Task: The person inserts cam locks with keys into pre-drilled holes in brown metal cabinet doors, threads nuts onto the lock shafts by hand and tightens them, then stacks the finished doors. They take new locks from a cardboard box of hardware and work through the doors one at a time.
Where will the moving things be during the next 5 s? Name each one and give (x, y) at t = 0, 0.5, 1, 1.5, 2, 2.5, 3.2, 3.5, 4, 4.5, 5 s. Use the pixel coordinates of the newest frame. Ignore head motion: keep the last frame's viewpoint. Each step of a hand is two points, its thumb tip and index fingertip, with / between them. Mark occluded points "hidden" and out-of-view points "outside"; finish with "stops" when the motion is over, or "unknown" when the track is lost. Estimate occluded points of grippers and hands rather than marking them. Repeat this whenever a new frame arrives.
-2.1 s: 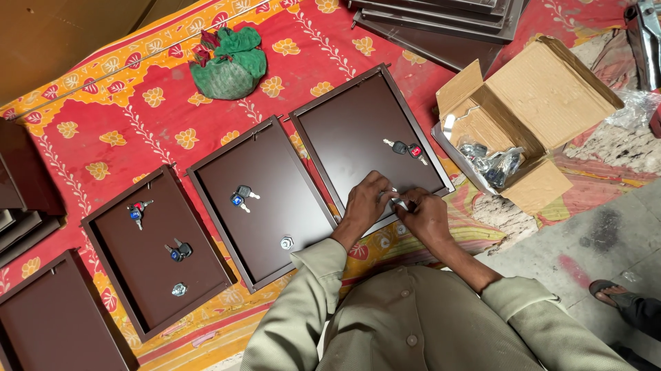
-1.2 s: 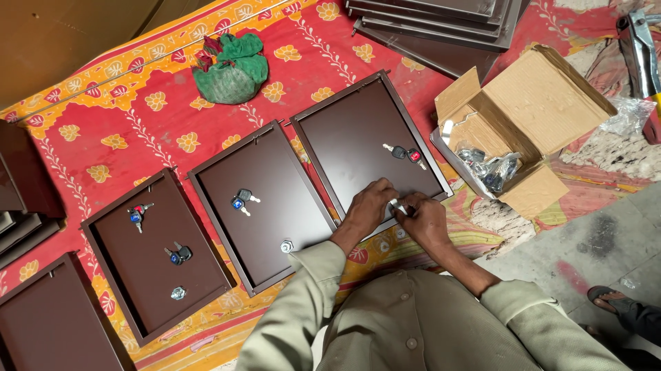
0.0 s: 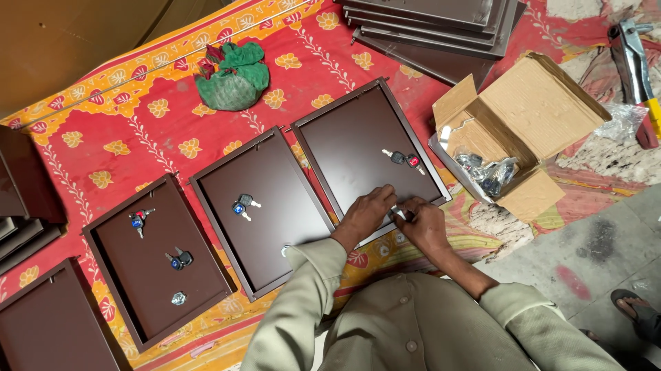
brown metal cabinet door with lock: (370, 159) (378, 146) (456, 90) (454, 161) (437, 164) (465, 159) (515, 152) (492, 153) (487, 164) (427, 122) (429, 122)
bunch of keys with red and black heads: (405, 160) (412, 146) (527, 212) (499, 171) (464, 185) (494, 178) hidden hidden hidden (440, 159) (424, 145)
silver cam latch arm: (400, 213) (409, 198) hidden hidden hidden hidden (480, 201) (468, 204) (455, 214) hidden hidden
left hand: (386, 204)/(390, 201) (403, 229)/(396, 199) (418, 168)/(407, 125) (437, 237)/(416, 183) (428, 242)/(395, 187) (469, 244)/(432, 177) (515, 244)/(452, 176) (507, 250)/(436, 183) (502, 254)/(410, 178) (399, 189)/(388, 133) (394, 184)/(382, 129)
right hand: (395, 217)/(400, 208) (411, 157)/(417, 147) (533, 221)/(533, 219) (487, 182)/(473, 170) (450, 194)/(440, 180) (476, 187)/(467, 181) (518, 199)/(518, 189) (510, 196)/(506, 193) (505, 207)/(501, 196) (425, 165)/(427, 150) (414, 150)/(411, 166)

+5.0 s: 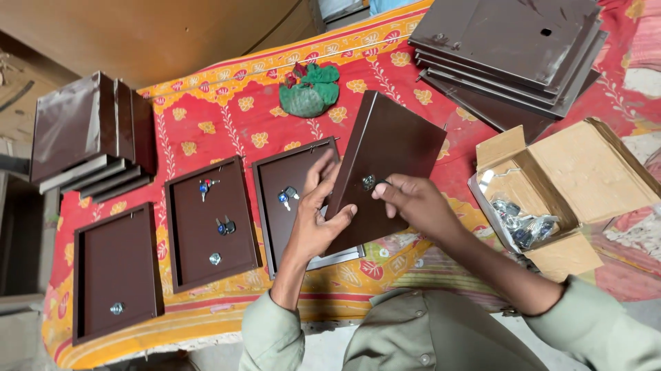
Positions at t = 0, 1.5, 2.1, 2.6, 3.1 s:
brown metal cabinet door with lock: (384, 167) (409, 175) (444, 198) (491, 209) (460, 187)
bunch of keys with red and black heads: (382, 184) (413, 198) (453, 222) (494, 267) hidden
silver cam latch arm: hidden hidden (414, 224) (466, 229) (454, 200)
left hand: (353, 212)/(348, 165) (383, 226)/(357, 157) (434, 267)/(399, 188) (451, 279)/(456, 214) (424, 228)/(438, 215)
right hand: (381, 188)/(379, 201) (408, 188)/(406, 213) (456, 229)/(459, 221) (499, 241)/(476, 246) (453, 218)/(446, 221)

